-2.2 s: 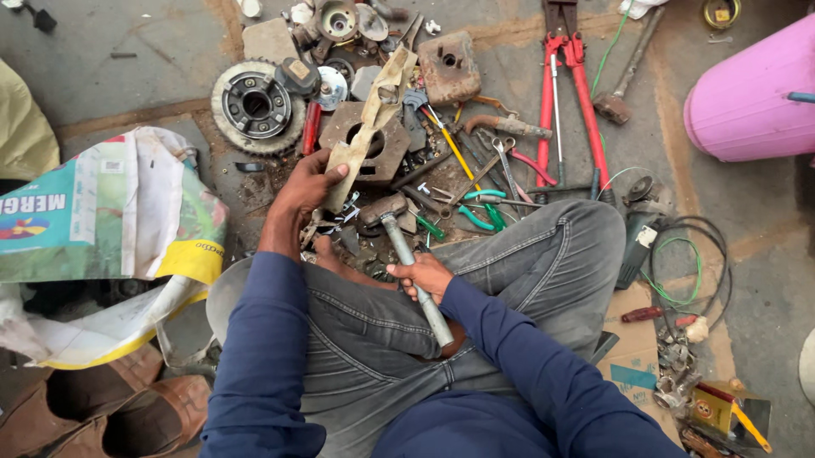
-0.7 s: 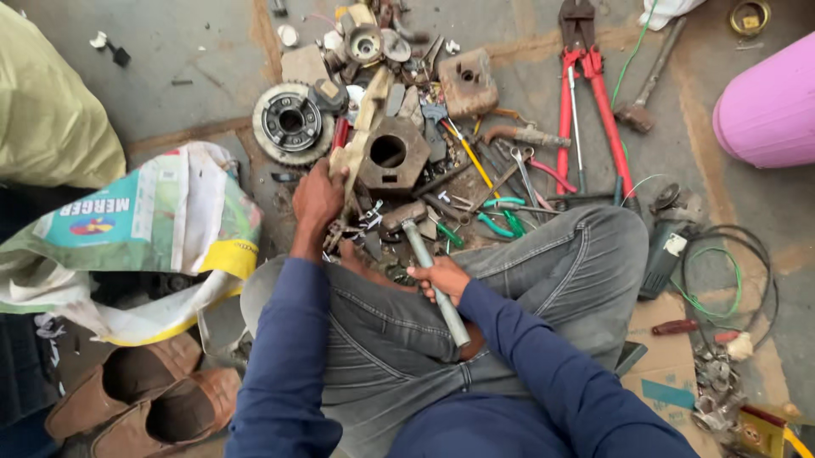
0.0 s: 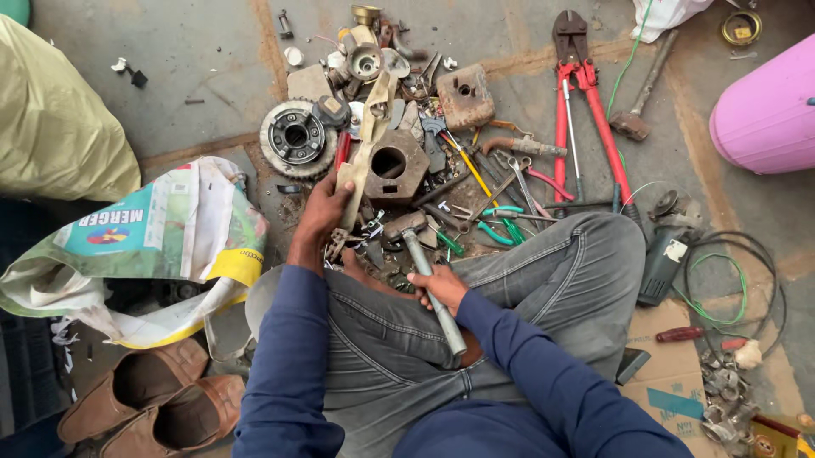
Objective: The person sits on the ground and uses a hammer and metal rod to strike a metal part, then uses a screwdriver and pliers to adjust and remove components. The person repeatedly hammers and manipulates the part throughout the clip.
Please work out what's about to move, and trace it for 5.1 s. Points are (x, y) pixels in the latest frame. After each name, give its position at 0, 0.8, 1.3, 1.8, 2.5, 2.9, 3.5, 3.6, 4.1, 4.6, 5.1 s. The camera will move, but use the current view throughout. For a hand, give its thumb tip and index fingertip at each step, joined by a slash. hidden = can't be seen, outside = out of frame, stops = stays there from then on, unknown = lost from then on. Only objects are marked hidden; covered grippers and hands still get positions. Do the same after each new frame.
long beige metal part: (365, 146) (371, 161) (375, 163) (379, 161) (381, 162) (373, 165) (362, 183) stops
small green screwdriver: (444, 238) (444, 238) (446, 237) (528, 165) (504, 121) stops
long red-handled screwdriver: (341, 155) (341, 155) (341, 155) (341, 155) (341, 155) (341, 155) (333, 170) (335, 170) (331, 168) (345, 146) (430, 194)
left hand: (353, 180)/(353, 168) (363, 211)/(338, 191) (365, 212)/(340, 199) (366, 211)/(340, 199) (365, 212)/(340, 199) (365, 218)/(336, 199) (333, 172)/(321, 179) (331, 174)/(322, 176) (333, 185)/(335, 174) (345, 171)/(351, 157) (410, 198)/(409, 178)
right hand: (410, 277)/(416, 281) (476, 233)/(476, 224) (452, 251)/(463, 248) (524, 200)/(543, 197) (519, 211)/(532, 208) (504, 235)/(517, 224) (483, 252)/(490, 240) (477, 250)/(483, 242) (473, 248)/(478, 243) (461, 229)/(470, 198) (472, 186)/(484, 169)

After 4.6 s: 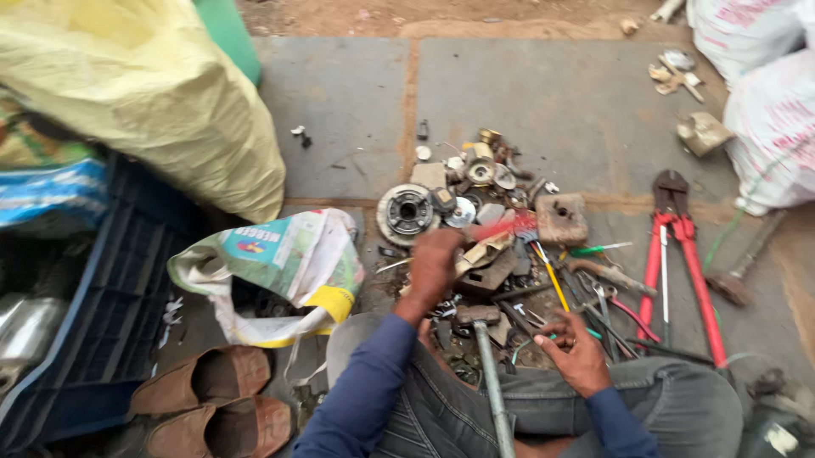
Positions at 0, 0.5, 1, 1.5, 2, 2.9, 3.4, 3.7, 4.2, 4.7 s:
long beige metal part: (478, 258) (478, 258) (462, 260) (463, 264) (470, 261) (471, 266) (470, 268) (479, 266) (485, 266) (494, 267)
long red-handled screwdriver: (474, 234) (536, 292) (572, 286) (593, 293) (550, 269) (534, 258) (533, 249) (514, 233) (518, 227) (519, 236)
left hand: (452, 254)/(462, 245) (503, 293)/(507, 276) (477, 265)/(442, 243) (448, 273)/(447, 252) (458, 285)/(442, 257) (463, 293)/(444, 271) (462, 292)/(443, 268) (489, 272)/(468, 231) (532, 240)/(527, 222) (535, 252)/(530, 231)
right hand: (540, 339)/(554, 311) (564, 300)/(578, 288) (603, 298)/(627, 295) (619, 314)/(648, 307) (564, 277)/(582, 265) (542, 258)/(562, 245) (537, 246)/(556, 237) (515, 229)/(534, 213) (520, 269)/(543, 251) (469, 353)/(479, 361)

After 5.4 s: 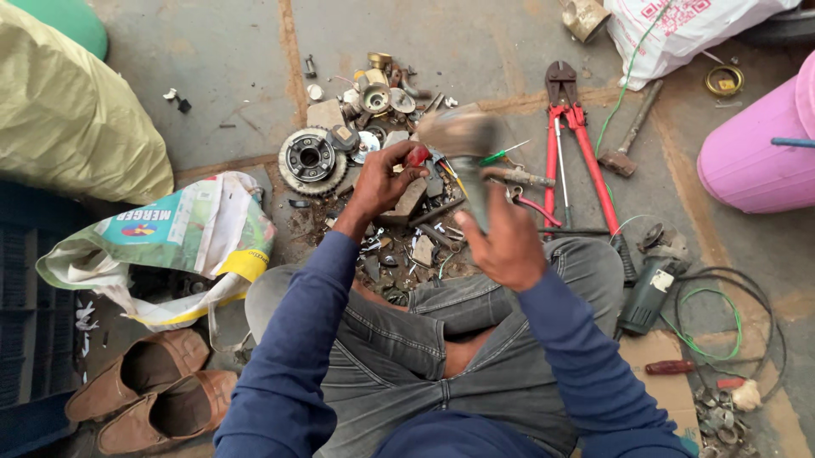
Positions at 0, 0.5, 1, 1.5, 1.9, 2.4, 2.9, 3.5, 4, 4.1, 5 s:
hammer with steel pipe handle: (481, 204) (475, 222) (483, 283) (468, 315) (461, 307) (468, 308) stops
long red-handled screwdriver: (415, 159) (370, 136) (347, 149) (341, 198) (373, 221) (440, 227) (472, 284) (443, 260) (434, 227) (440, 214) (454, 180)
left hand: (424, 174)/(420, 152) (383, 141)/(378, 126) (351, 144)/(346, 132) (327, 182)/(330, 178) (346, 201)/(358, 194) (400, 225)/(413, 236) (352, 217)/(335, 192) (363, 217)/(344, 207) (359, 226)/(334, 204) (357, 226)/(333, 202) (343, 226)/(334, 208)
right hand: (464, 218)/(480, 193) (457, 234)/(475, 219) (463, 284)/(472, 273) (448, 308)/(460, 305) (427, 295)/(429, 282) (474, 225)/(469, 206) (470, 251)/(466, 247) (441, 276)/(440, 243) (439, 235)/(431, 214) (443, 224)/(432, 205) (452, 188)/(466, 182)

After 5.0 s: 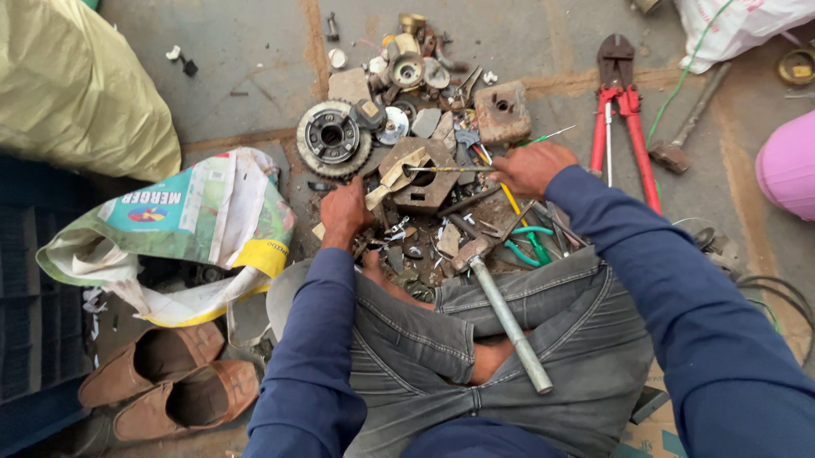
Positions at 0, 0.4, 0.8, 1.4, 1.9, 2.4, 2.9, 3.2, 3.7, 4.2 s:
long beige metal part: (385, 188) (383, 190) (383, 190) (382, 186) (380, 188) (381, 188) (377, 182) (378, 179) (386, 183) (401, 167)
long red-handled screwdriver: (494, 169) (489, 167) (485, 186) (485, 191) (475, 178) (478, 163) (463, 215) (459, 218) (474, 188) (478, 204)
left hand: (366, 211)/(357, 191) (368, 218)/(361, 192) (362, 212)/(355, 193) (370, 209)/(354, 189) (362, 209)/(354, 191) (368, 217)/(359, 195) (379, 210)/(350, 184) (383, 211)/(352, 195) (384, 216)/(366, 191) (393, 209)/(391, 205)
right hand: (492, 179)/(506, 172) (493, 175)/(498, 170) (488, 193)/(495, 186) (481, 202)/(493, 196) (482, 189)/(486, 177) (478, 170)/(488, 165) (463, 224)/(463, 211) (461, 230)/(454, 205) (476, 201)/(464, 181) (478, 208)/(464, 187)

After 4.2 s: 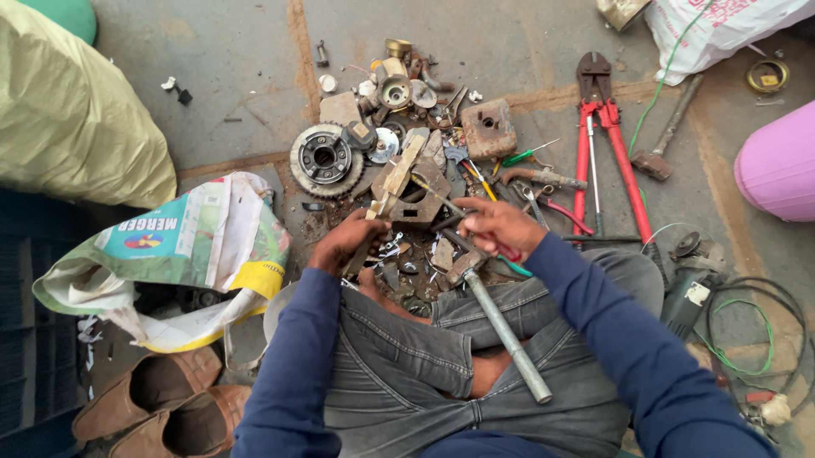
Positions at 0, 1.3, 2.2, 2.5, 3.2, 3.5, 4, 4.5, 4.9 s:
long beige metal part: (392, 186) (369, 182) (375, 182) (383, 177) (390, 177) (388, 181) (383, 187) (368, 169) (381, 184)
long red-handled screwdriver: (469, 219) (482, 204) (476, 222) (477, 205) (509, 170) (507, 162) (506, 151) (485, 195) (516, 232)
left hand: (386, 226)/(384, 222) (366, 212)/(387, 207) (380, 209)/(387, 207) (393, 216)/(390, 207) (409, 225)/(390, 209) (401, 231)/(385, 218) (391, 229)/(386, 222) (380, 212)/(363, 195) (368, 224)/(355, 199)
right hand: (469, 223)/(455, 203) (491, 217)/(468, 184) (477, 243)/(464, 204) (482, 227)/(473, 194) (502, 190)/(529, 178) (502, 181)/(530, 165) (504, 164)/(524, 151) (472, 204)/(488, 200) (517, 241)/(521, 231)

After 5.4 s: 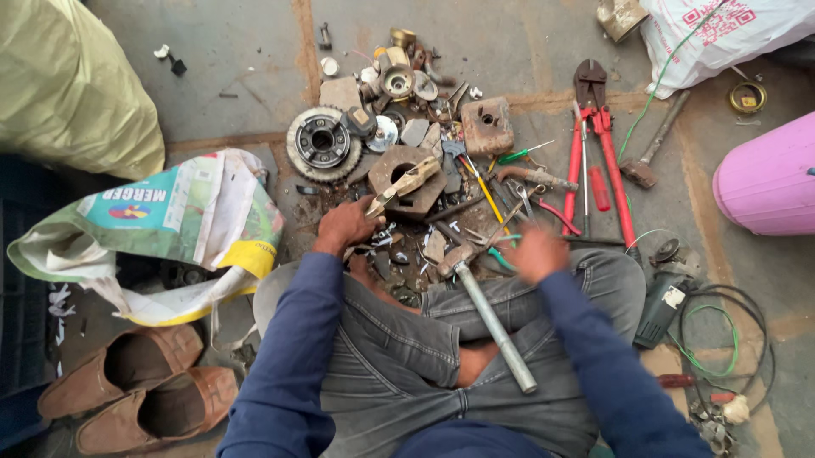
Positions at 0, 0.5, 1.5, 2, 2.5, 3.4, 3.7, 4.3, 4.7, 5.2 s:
long beige metal part: (392, 192) (402, 186) (413, 189) (416, 190) (416, 186) (398, 153) (394, 158) (397, 164) (385, 165) (376, 158)
hammer with steel pipe handle: (488, 316) (469, 322) (470, 199) (494, 183) (511, 197) (479, 263) (481, 260) (487, 266) (486, 264) (481, 261)
left hand: (383, 220)/(371, 198) (399, 210)/(376, 207) (397, 228)/(365, 182) (400, 230)/(366, 181) (410, 221)/(388, 211) (381, 189)/(363, 162) (368, 169)/(368, 137) (380, 179)/(364, 153) (372, 182)/(357, 151) (364, 182)/(350, 156)
right hand: (501, 237)/(526, 234) (453, 320)/(472, 304) (471, 191)/(483, 197) (483, 184)/(487, 181) (518, 197)/(503, 214) (469, 260)/(470, 277) (464, 257)/(465, 276) (460, 252)/(459, 272) stops

